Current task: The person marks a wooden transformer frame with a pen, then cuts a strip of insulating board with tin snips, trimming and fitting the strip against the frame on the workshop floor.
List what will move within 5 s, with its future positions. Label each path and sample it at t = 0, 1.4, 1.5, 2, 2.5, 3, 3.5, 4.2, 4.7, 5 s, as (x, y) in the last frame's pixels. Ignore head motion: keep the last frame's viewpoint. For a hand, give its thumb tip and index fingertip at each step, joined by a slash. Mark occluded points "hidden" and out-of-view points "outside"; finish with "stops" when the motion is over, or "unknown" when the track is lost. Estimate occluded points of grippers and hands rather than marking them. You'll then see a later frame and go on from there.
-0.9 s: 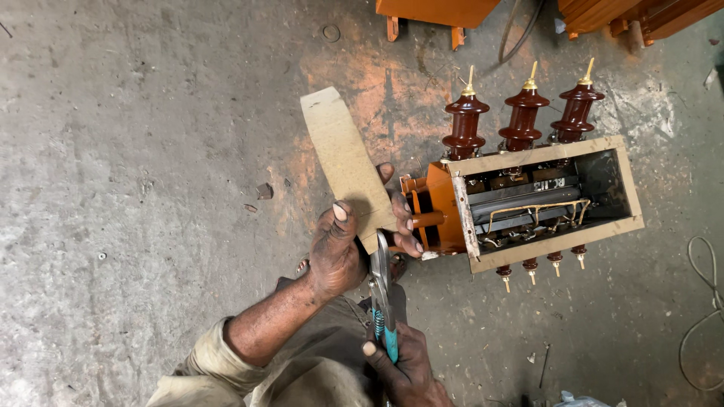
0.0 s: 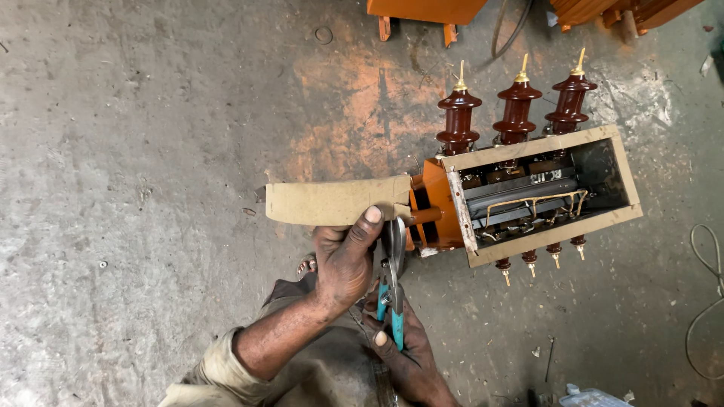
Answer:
tan insulating board strip: (338, 201) (327, 205) (325, 193) (350, 175) (391, 204) (404, 205) (412, 212) (380, 198) (354, 150) (352, 188)
tin snips with teal handles: (393, 277) (392, 272) (389, 264) (381, 289) (372, 298) (371, 304) (368, 304) (368, 312) (391, 286) (395, 284)
left hand: (369, 219)/(388, 217) (381, 224)/(390, 216) (376, 208)/(384, 205) (332, 194)/(358, 185) (358, 198)/(391, 208) (366, 209)/(396, 224) (371, 221)/(400, 231) (344, 200)/(386, 205) (312, 207)/(365, 168) (344, 190)/(362, 182)
right hand: (380, 333)/(374, 295) (368, 320)/(369, 320) (371, 322)/(369, 322) (384, 347)/(370, 328) (378, 355)/(360, 342) (373, 363)/(355, 337) (370, 358)/(352, 336) (373, 339)/(373, 330) (380, 351)/(382, 342) (386, 340)/(378, 329)

